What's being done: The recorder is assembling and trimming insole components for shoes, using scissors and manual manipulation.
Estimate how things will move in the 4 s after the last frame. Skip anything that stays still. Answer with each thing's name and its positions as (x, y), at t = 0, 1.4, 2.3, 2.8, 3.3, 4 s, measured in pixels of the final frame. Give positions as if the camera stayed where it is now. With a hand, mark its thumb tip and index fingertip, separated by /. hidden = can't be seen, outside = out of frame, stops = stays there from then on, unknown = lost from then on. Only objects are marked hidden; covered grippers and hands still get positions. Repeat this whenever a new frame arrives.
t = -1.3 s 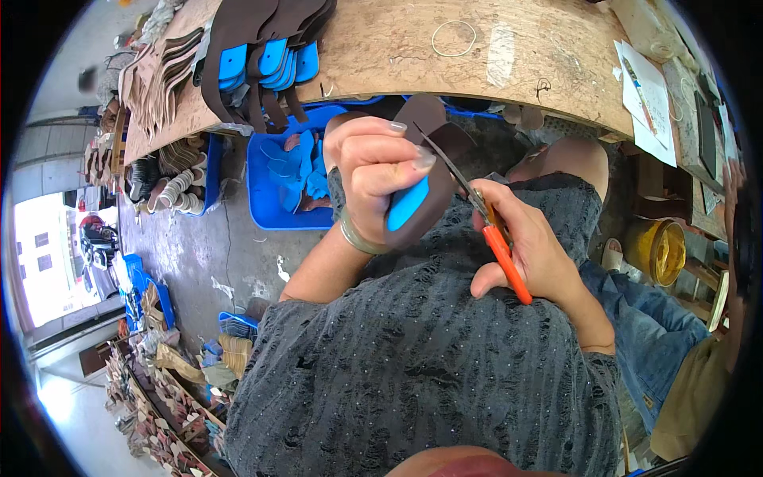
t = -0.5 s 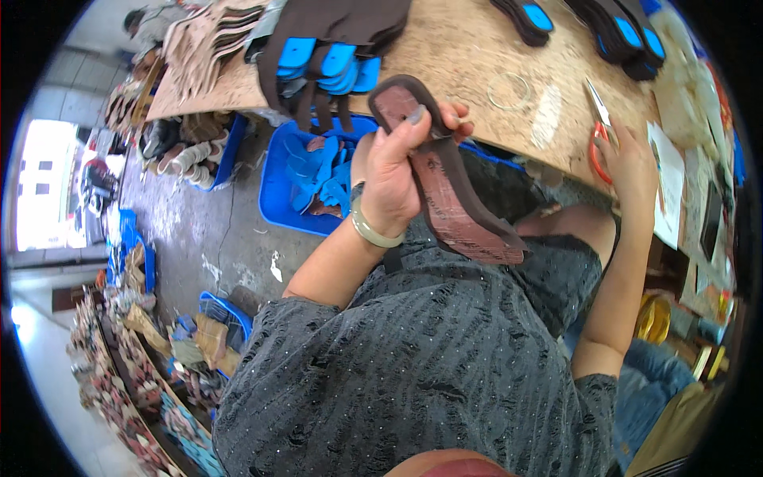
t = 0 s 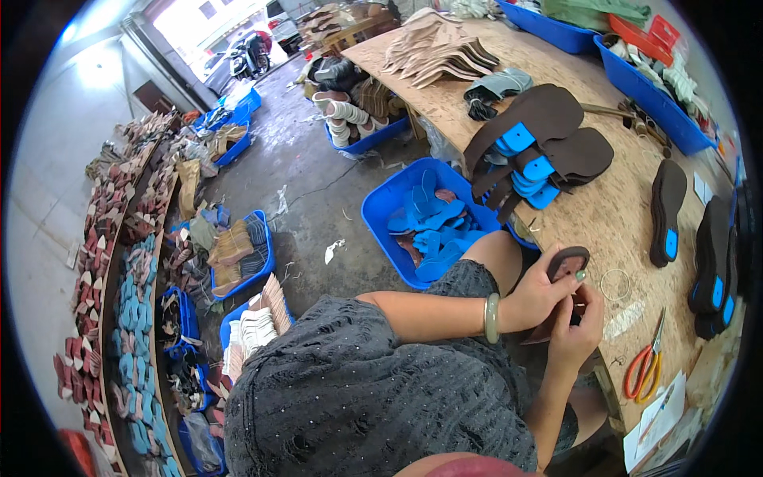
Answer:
brown insole with blue heel: (557, 296) (574, 312) (566, 339) (563, 343) (574, 332) (580, 343)
left hand: (576, 279)/(578, 260) (596, 281)/(603, 285) (593, 309)/(597, 313) (591, 306)/(599, 312) (583, 327)/(595, 317) (570, 361)/(588, 347)
right hand: (566, 295)/(579, 285) (604, 311)/(601, 304) (591, 336)/(592, 331) (598, 338)/(589, 336) (578, 350)/(581, 338) (590, 363)/(598, 357)

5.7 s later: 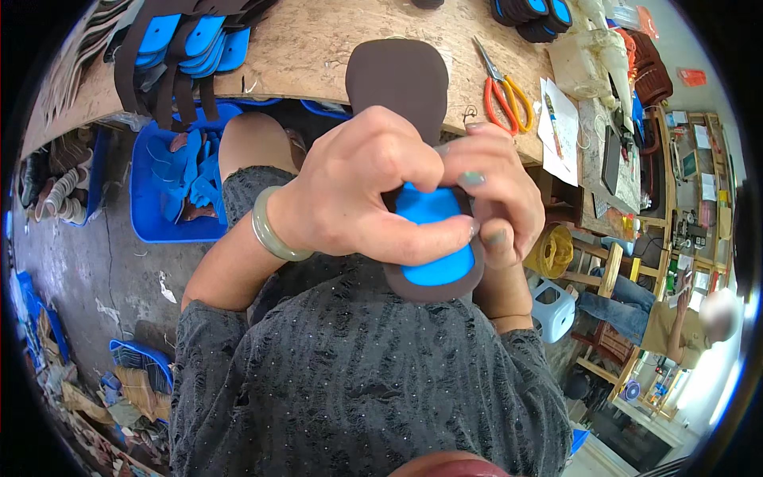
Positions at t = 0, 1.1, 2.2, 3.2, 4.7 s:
brown insole with blue heel: (411, 149) (408, 112) (401, 141) (401, 155) (477, 115)
left hand: (426, 218)/(446, 234) (392, 71)/(409, 67) (381, 61)/(402, 63) (419, 96)/(430, 96) (472, 120)/(459, 76)
right hand: (491, 235)/(453, 177) (445, 137)/(445, 108) (454, 113)/(433, 117) (407, 131)/(405, 147) (479, 116)/(462, 104)

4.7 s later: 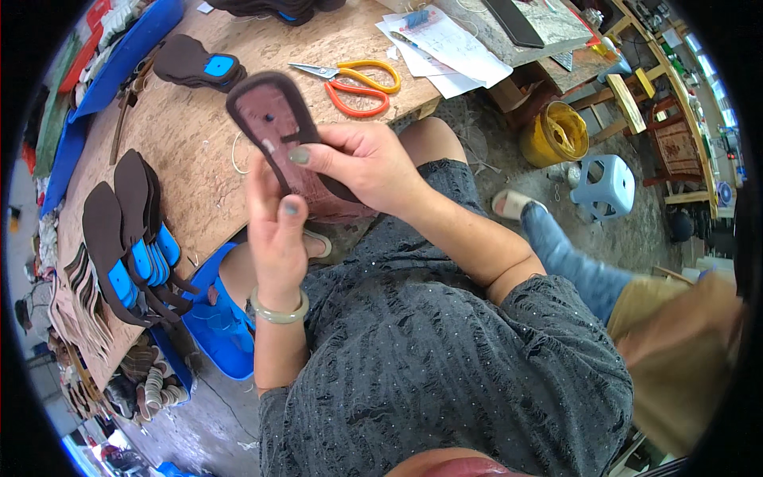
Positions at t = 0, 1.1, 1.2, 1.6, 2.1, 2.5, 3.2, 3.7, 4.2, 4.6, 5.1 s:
brown insole with blue heel: (300, 161) (218, 263) (184, 209) (186, 201) (190, 198) (196, 202) (202, 208) (190, 225) (207, 232) (232, 210) (227, 212)
left hand: (278, 189)/(266, 147) (215, 227)/(237, 175) (181, 241)/(254, 174) (170, 212)/(208, 185) (161, 253)/(200, 174) (168, 239)/(196, 171) (175, 238)/(202, 177) (188, 280)/(213, 193) (217, 287)/(221, 208) (232, 277)/(190, 212) (225, 278)/(228, 195)
right hand: (297, 164)/(290, 161) (377, 329)/(174, 190) (327, 348)/(248, 347) (294, 191)/(280, 187) (267, 197)/(266, 213) (270, 204)/(269, 218) (272, 217)/(269, 211) (255, 233)/(249, 217) (248, 246)/(247, 228) (254, 246)/(246, 239) (265, 251)/(265, 236)

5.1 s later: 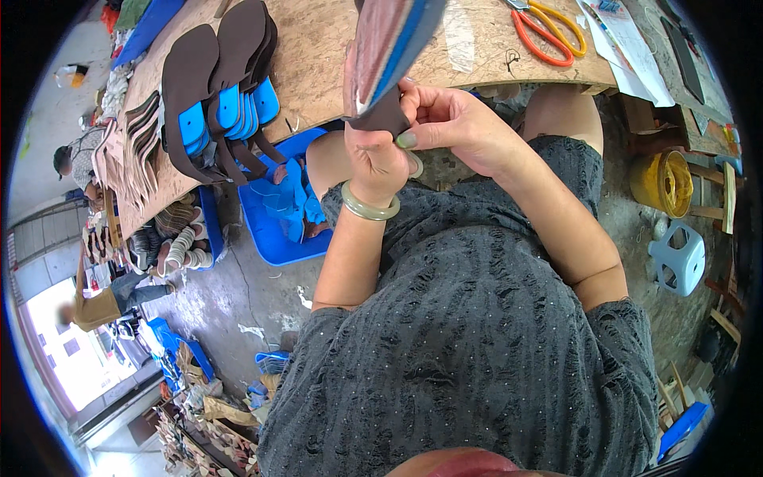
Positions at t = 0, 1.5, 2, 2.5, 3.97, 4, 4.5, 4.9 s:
brown insole with blue heel: (384, 78) (414, 22) (431, 21) (451, 30) (406, 26) (407, 27) (403, 33) (384, 34)
left hand: (365, 147)/(387, 62) (405, 106)/(348, 41) (429, 99)/(371, 33) (432, 113)/(375, 35) (391, 78)/(405, 30) (391, 78)/(404, 29) (391, 88)/(397, 33) (376, 88)/(375, 32)
right hand: (406, 140)/(412, 124) (426, 101)/(430, 100) (427, 101)/(426, 84) (444, 105)/(438, 87) (450, 105)/(443, 110) (450, 105)/(444, 109) (455, 111)/(440, 118) (439, 105)/(436, 110)

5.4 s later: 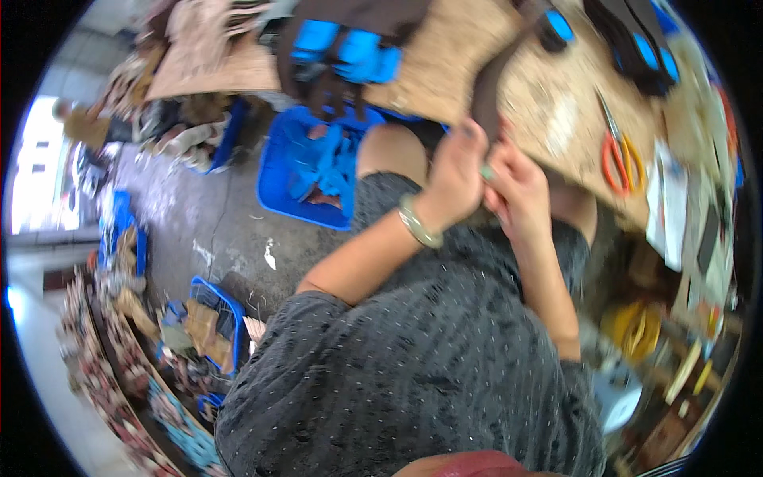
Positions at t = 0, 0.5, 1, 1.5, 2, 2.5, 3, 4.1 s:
brown insole with blue heel: (489, 86) (485, 117) (474, 108) (479, 120) (470, 112) (472, 120) (481, 129) (480, 122)
left hand: (473, 134)/(494, 127) (450, 107)/(510, 125) (442, 112)/(505, 116) (461, 155)/(509, 133) (436, 127)/(497, 123) (426, 105)/(492, 115) (461, 118)/(502, 121) (471, 121)/(505, 138)
right hand: (484, 167)/(487, 169) (491, 177)/(494, 181) (489, 174)/(487, 172) (495, 171)/(490, 173) (485, 175)/(489, 177) (519, 156)/(528, 142) (513, 159)/(492, 163) (473, 163)/(475, 154)

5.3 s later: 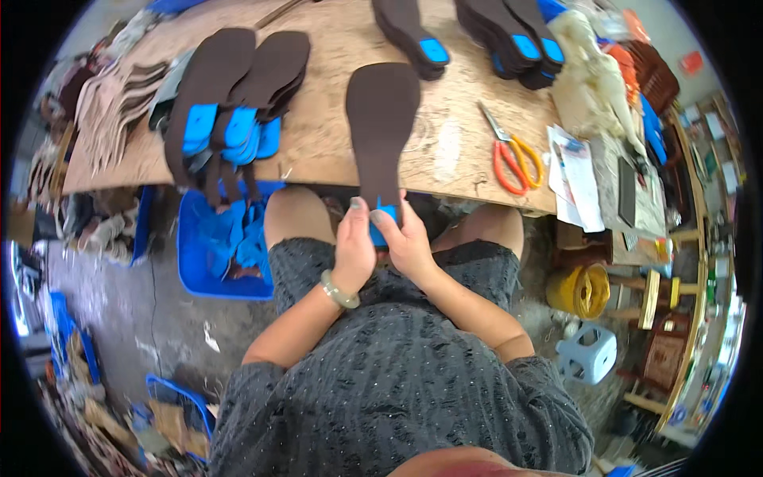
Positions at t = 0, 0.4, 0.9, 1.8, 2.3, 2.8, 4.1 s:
brown insole with blue heel: (380, 155) (329, 145) (328, 140) (441, 12) (420, 23) (420, 23) hidden
brown insole with blue heel and loose edge strip: (259, 93) (259, 93) (259, 93) (259, 93) (259, 93) (263, 83) (429, 122)
left hand: (360, 198)/(392, 192) (317, 144)/(358, 133) (313, 153)/(352, 129) (339, 157)/(347, 138) (314, 146)/(310, 126) (260, 119)/(244, 92) (369, 180)/(378, 154)
right hand: (380, 211)/(382, 192) (365, 231)/(382, 189) (360, 241)/(390, 166) (434, 52)/(463, 33) (431, 79)/(461, 50) (420, 190)/(424, 168) (441, 146)/(433, 123)

